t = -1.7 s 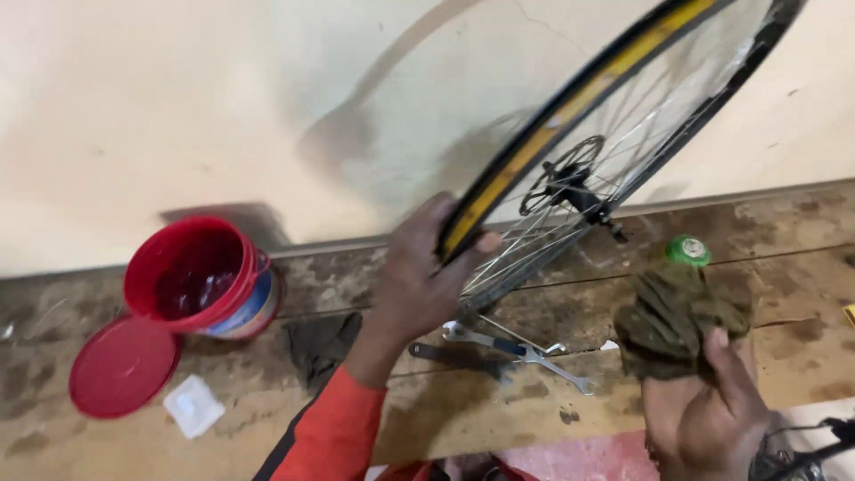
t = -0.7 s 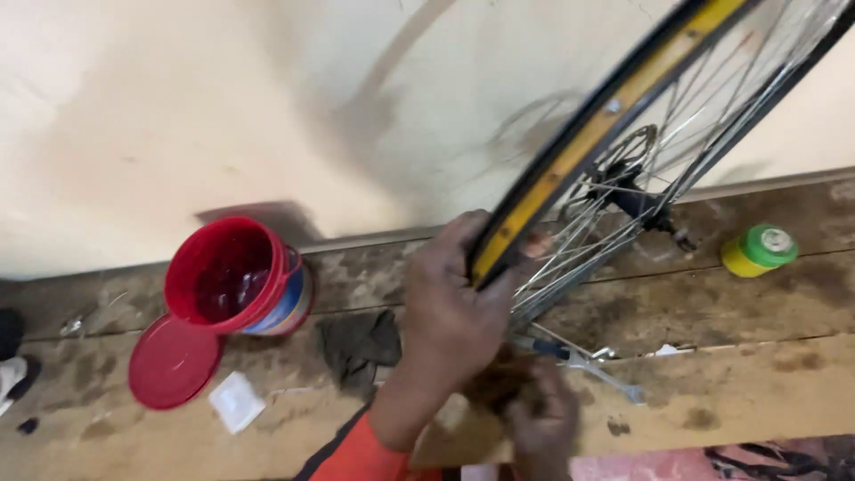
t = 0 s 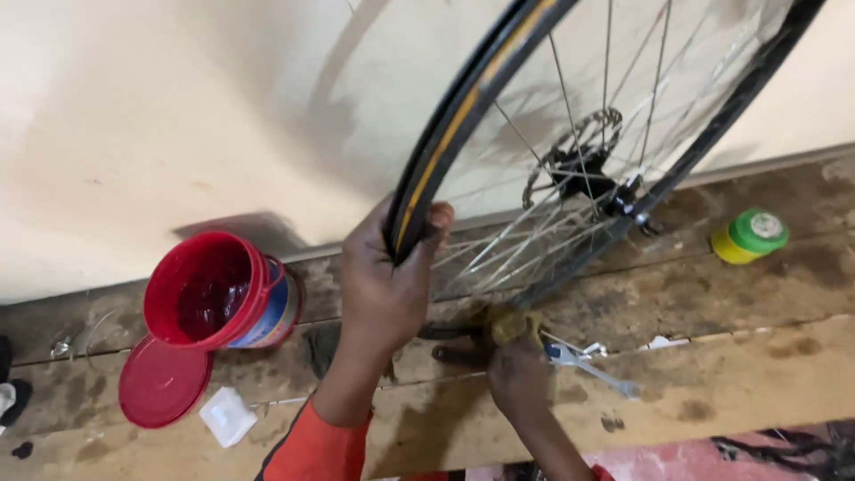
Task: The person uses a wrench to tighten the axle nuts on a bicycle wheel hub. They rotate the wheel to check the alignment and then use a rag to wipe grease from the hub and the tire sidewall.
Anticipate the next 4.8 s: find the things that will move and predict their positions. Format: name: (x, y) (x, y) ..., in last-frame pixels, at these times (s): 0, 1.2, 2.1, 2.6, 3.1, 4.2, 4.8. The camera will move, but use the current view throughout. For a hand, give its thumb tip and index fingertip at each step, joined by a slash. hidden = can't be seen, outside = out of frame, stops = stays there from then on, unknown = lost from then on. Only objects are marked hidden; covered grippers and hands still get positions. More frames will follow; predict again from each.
black spoked bicycle wheel: (588, 176) (622, 189) (605, 199) (624, 200) (626, 197) (624, 192) (615, 198)
olive green rag: (512, 327) (497, 341) (488, 353) (495, 393) (514, 373) (486, 382) (490, 393)
left hand: (436, 233)/(444, 212) (461, 227)/(465, 206) (479, 244)/(488, 234) (506, 344)/(495, 302) (465, 306)/(469, 306) (461, 317)/(469, 299) (460, 320)/(470, 298)
right hand: (501, 358)/(498, 361) (484, 356)/(485, 339) (488, 346)/(489, 318) (495, 416)/(483, 371) (512, 389)/(510, 388) (490, 405)/(480, 391) (506, 395)/(497, 380)

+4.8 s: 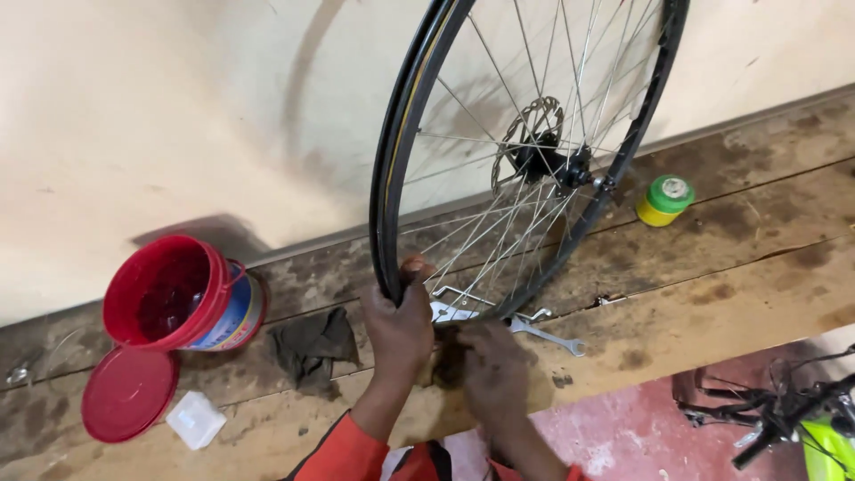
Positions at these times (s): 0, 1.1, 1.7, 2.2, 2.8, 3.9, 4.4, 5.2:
olive green rag: (452, 354) (471, 353) (502, 348) (535, 318) (520, 338) (401, 388) (528, 329) (512, 330)
bunch of metal wrenches: (481, 318) (481, 318) (481, 318) (481, 318) (481, 318) (324, 269) (375, 287) (375, 287)
left hand: (417, 287)/(424, 265) (419, 295)/(427, 271) (445, 321)/(441, 315) (437, 323)/(431, 327) (410, 272)/(415, 268) (396, 232)/(399, 235) (465, 326)/(448, 285) (477, 337)/(487, 327)
right hand: (467, 354)/(457, 341) (500, 354)/(486, 335) (511, 334)/(518, 322) (543, 293)/(561, 281) (554, 311)/(558, 298) (393, 363)/(393, 337) (548, 325)/(543, 300) (528, 318)/(532, 313)

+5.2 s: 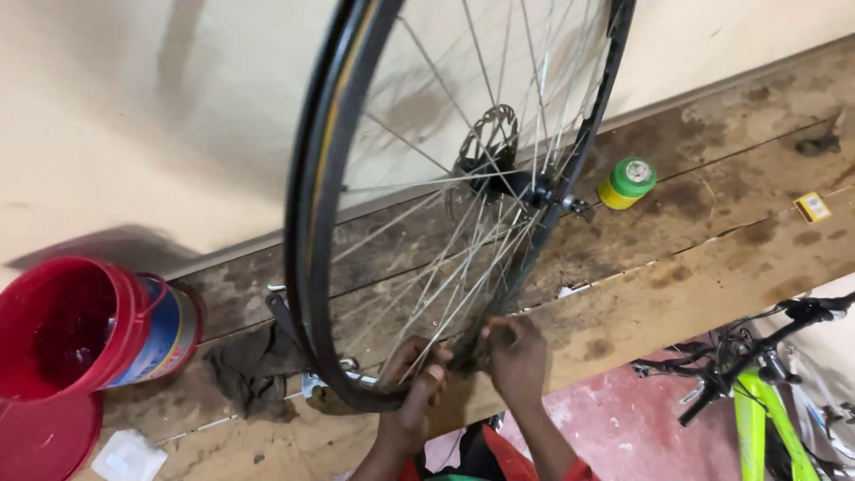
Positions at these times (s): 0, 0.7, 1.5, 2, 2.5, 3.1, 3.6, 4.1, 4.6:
black spoked bicycle wheel: (505, 180) (495, 182) (510, 175) (505, 187) (516, 167) (497, 144) stops
olive green rag: (472, 347) (509, 307) (521, 281) (543, 270) (476, 337) (492, 355) (474, 354) (674, 301) (639, 299)
left hand: (434, 372)/(445, 358) (412, 366)/(429, 371) (423, 363)/(431, 371) (409, 366)/(422, 374) (407, 345)/(403, 332) (368, 305)/(340, 268) (393, 343)/(381, 322) (406, 369)/(407, 364) (416, 349)/(420, 334)
right hand: (488, 333)/(492, 326) (519, 283)/(523, 287) (526, 285)/(527, 277) (541, 264)/(547, 262) (484, 332)/(480, 325) (507, 345)/(508, 331) (473, 345)/(489, 318) (709, 297)/(720, 281) (667, 301)/(684, 279)

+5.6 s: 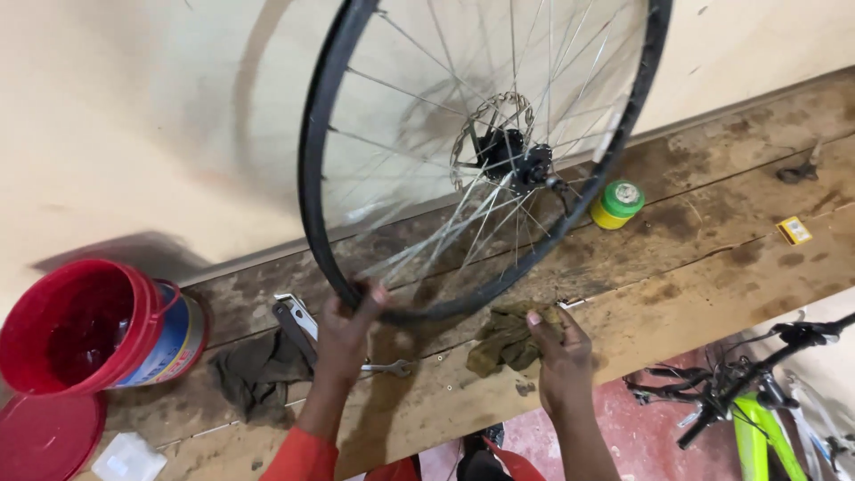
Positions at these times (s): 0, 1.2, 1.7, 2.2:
black spoked bicycle wheel: (510, 158) (527, 189) (523, 190) (518, 187)
olive green rag: (510, 338) (501, 348) (529, 319) (521, 324)
left hand: (378, 299)/(373, 285) (478, 402)/(467, 326) (474, 406)/(472, 393) (457, 384)/(457, 388)
right hand: (535, 320)/(540, 303) (492, 348)/(498, 333) (528, 313)/(528, 301) (531, 322)/(531, 310)

